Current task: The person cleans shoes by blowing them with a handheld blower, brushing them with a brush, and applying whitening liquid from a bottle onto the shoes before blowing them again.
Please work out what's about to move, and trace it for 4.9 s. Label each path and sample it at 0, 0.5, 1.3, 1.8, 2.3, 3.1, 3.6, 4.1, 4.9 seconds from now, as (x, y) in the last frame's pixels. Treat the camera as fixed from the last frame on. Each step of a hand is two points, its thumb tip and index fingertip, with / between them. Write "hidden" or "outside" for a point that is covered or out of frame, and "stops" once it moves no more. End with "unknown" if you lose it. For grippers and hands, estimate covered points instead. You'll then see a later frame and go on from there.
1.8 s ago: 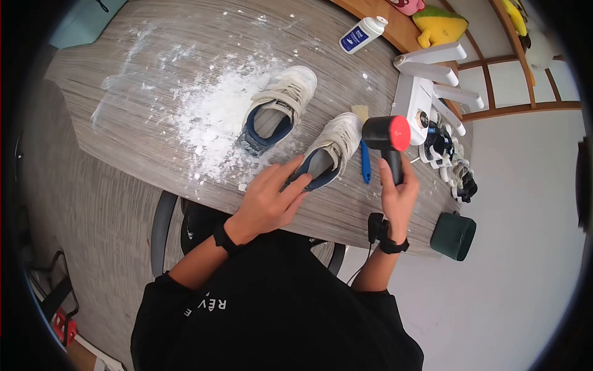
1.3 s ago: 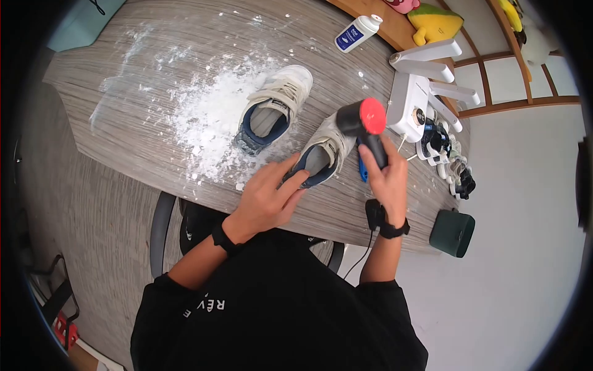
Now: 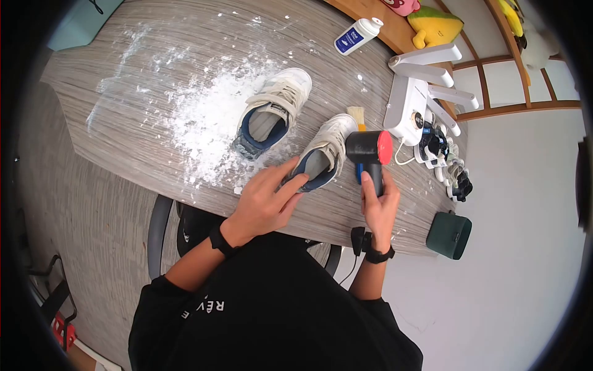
black and red handheld blower: (370, 153) (367, 161) (389, 191) (347, 201) (328, 205) (362, 194) (411, 183) (406, 205) (351, 217)
white sneaker with blue lining: (324, 152) (324, 152) (335, 191) (320, 191) (357, 185) (326, 192) (342, 193) (342, 193) (342, 188)
left hand: (296, 193)/(304, 177) (296, 195)/(304, 179) (299, 229)/(317, 225) (298, 229)/(314, 224) (301, 231)/(311, 222) (300, 227)/(307, 220) (300, 224)/(304, 217) (300, 220)/(308, 217) (296, 214)/(298, 208)
right hand: (363, 174)/(367, 168) (359, 182)/(362, 179) (376, 212)/(395, 198) (344, 225)/(363, 203) (329, 228)/(345, 202) (353, 217)/(373, 196) (401, 203)/(418, 193) (397, 223)/(403, 217) (343, 237)/(364, 219)

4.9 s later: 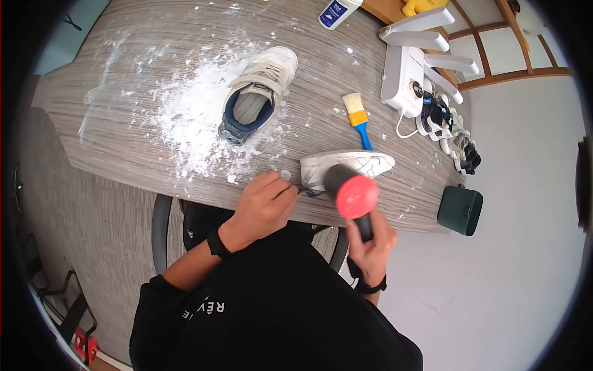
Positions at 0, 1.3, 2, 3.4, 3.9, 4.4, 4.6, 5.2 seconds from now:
black and red handheld blower: (353, 196) (393, 180) (407, 179) (415, 187) (409, 176) (410, 180) (413, 175) (389, 184)
white sneaker with blue lining: (341, 166) (341, 174) (344, 171) (344, 151) (354, 145) (347, 135) (342, 142) (323, 143)
left hand: (294, 198)/(295, 191) (292, 198)/(294, 193) (297, 197)/(299, 194) (314, 174)/(307, 177) (316, 194)/(333, 181) (326, 192)/(338, 179) (324, 189)/(333, 177) (303, 190)/(306, 176)
right hand: (346, 219)/(366, 197) (385, 206)/(403, 190) (402, 201)/(411, 193) (405, 202)/(413, 196) (400, 192)/(410, 187) (399, 194)/(404, 190) (403, 190)/(406, 185) (373, 209)/(390, 191)

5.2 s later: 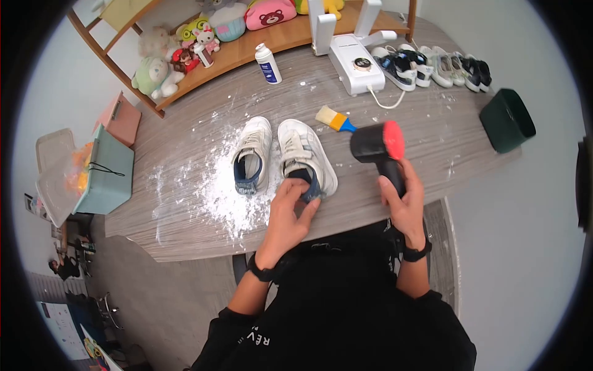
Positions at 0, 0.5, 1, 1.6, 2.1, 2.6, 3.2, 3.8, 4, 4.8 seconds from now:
black and red handheld blower: (379, 148) (372, 106) (362, 118) (342, 129) (368, 127) (342, 135) (380, 128) (364, 131) (344, 145) (321, 150)
white sneaker with blue lining: (305, 158) (304, 137) (301, 145) (292, 126) (301, 130) (291, 127) (308, 126) (297, 136) (289, 142) (287, 130)
left hand: (314, 201)/(309, 189) (321, 187)/(320, 172) (313, 185)/(311, 172) (303, 156)/(298, 130) (313, 164)/(309, 130) (306, 166)/(300, 129) (309, 172)/(308, 126) (277, 143)/(300, 124) (265, 152)/(289, 136) (270, 157)/(285, 143)
right hand: (380, 179)/(389, 154) (374, 129)/(380, 111) (372, 149)/(374, 122) (347, 160)/(354, 125) (367, 161)/(381, 127) (354, 165)/(362, 133) (375, 159)/(383, 135) (363, 164)/(371, 141) (346, 177)/(353, 152) (328, 179)/(333, 148)

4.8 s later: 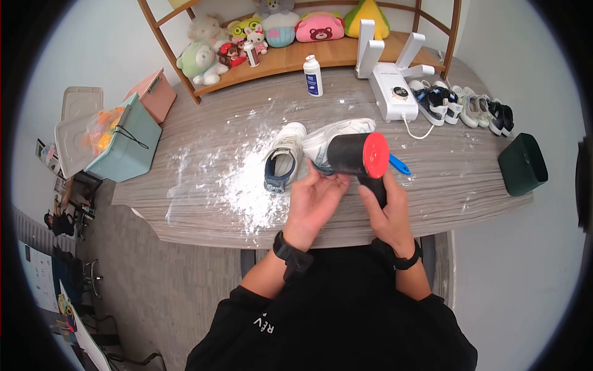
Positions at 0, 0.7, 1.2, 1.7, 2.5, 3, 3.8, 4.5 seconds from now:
black and red handheld blower: (359, 160) (342, 114) (352, 117) (357, 106) (371, 104) (386, 83) (423, 90) (425, 80)
white sneaker with blue lining: (326, 138) (296, 88) (290, 97) (290, 101) (316, 111) (330, 122) (371, 117) (331, 95)
left hand: (307, 160)/(323, 149) (296, 100)/(303, 86) (290, 104)/(300, 123) (302, 113)/(304, 128) (314, 133)/(311, 139) (312, 142)/(306, 147) (329, 126)/(321, 105) (331, 121)/(318, 104)
right hand: (360, 187)/(370, 160) (353, 140)/(355, 114) (359, 138)/(357, 116) (367, 132)/(367, 112) (377, 132)/(377, 112) (385, 100)/(379, 103) (413, 98)/(402, 96) (408, 96)/(409, 92)

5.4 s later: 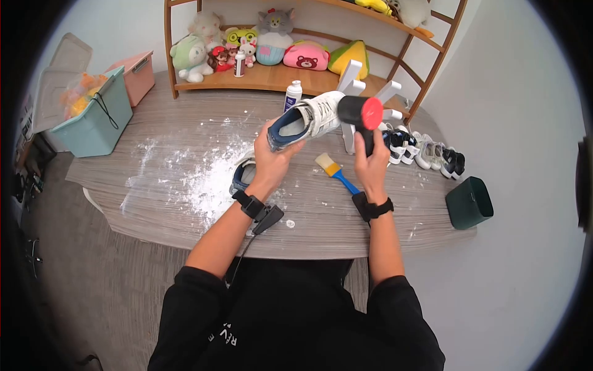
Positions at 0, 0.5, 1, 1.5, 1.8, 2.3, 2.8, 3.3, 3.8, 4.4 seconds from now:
black and red handheld blower: (361, 117) (358, 125) (377, 121) (347, 114) (335, 126) (333, 126) (345, 121) (358, 119) (372, 113) (360, 117)
white sneaker with blue lining: (309, 120) (313, 127) (314, 126) (308, 136) (298, 142) (298, 146) (306, 150) (302, 143) (302, 129) (303, 124)
left hand: (303, 143)/(290, 121) (303, 146)/(299, 119) (298, 147)/(308, 120) (288, 145)/(305, 124) (284, 151)/(300, 131) (285, 153)/(301, 138) (292, 158)/(306, 146) (289, 156)/(299, 139) (280, 146)/(281, 119) (300, 147)/(285, 125)
right hand: (357, 136)/(362, 127) (355, 144)/(359, 135) (372, 141)/(375, 129) (351, 136)/(356, 121) (343, 148)/(343, 138) (339, 147)/(345, 133) (347, 140)/(354, 127) (358, 137)/(365, 126) (370, 131)/(369, 124) (353, 138)/(356, 133)

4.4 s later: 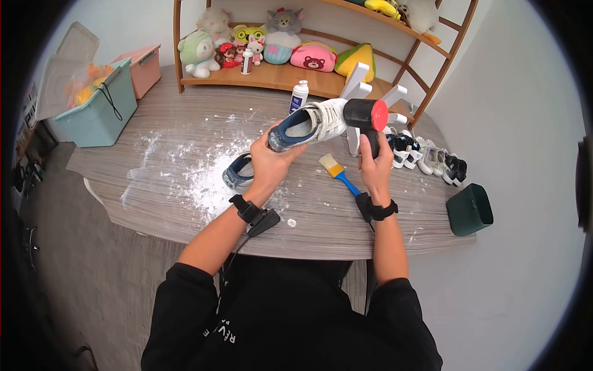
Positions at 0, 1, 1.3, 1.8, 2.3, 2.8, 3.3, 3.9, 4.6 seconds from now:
black and red handheld blower: (366, 119) (361, 124) (366, 128) (363, 121) (341, 134) (325, 148) (341, 143) (365, 127) (357, 131)
white sneaker with blue lining: (309, 123) (317, 132) (319, 129) (312, 123) (303, 119) (295, 125) (297, 128) (300, 125) (239, 129)
left hand: (306, 146)/(291, 123) (308, 154)/(303, 125) (308, 154)/(303, 125) (307, 148)/(299, 129) (301, 137)/(294, 128) (306, 147)/(296, 125) (300, 148)/(292, 119) (296, 144)/(286, 117) (225, 141)/(214, 131)
right hand: (358, 139)/(361, 134) (365, 142)/(361, 139) (366, 149)/(363, 135) (360, 142)/(367, 130) (337, 151)/(346, 138) (326, 169)/(334, 149) (339, 164)/(348, 147) (357, 149)/(368, 137) (357, 152)/(373, 135)

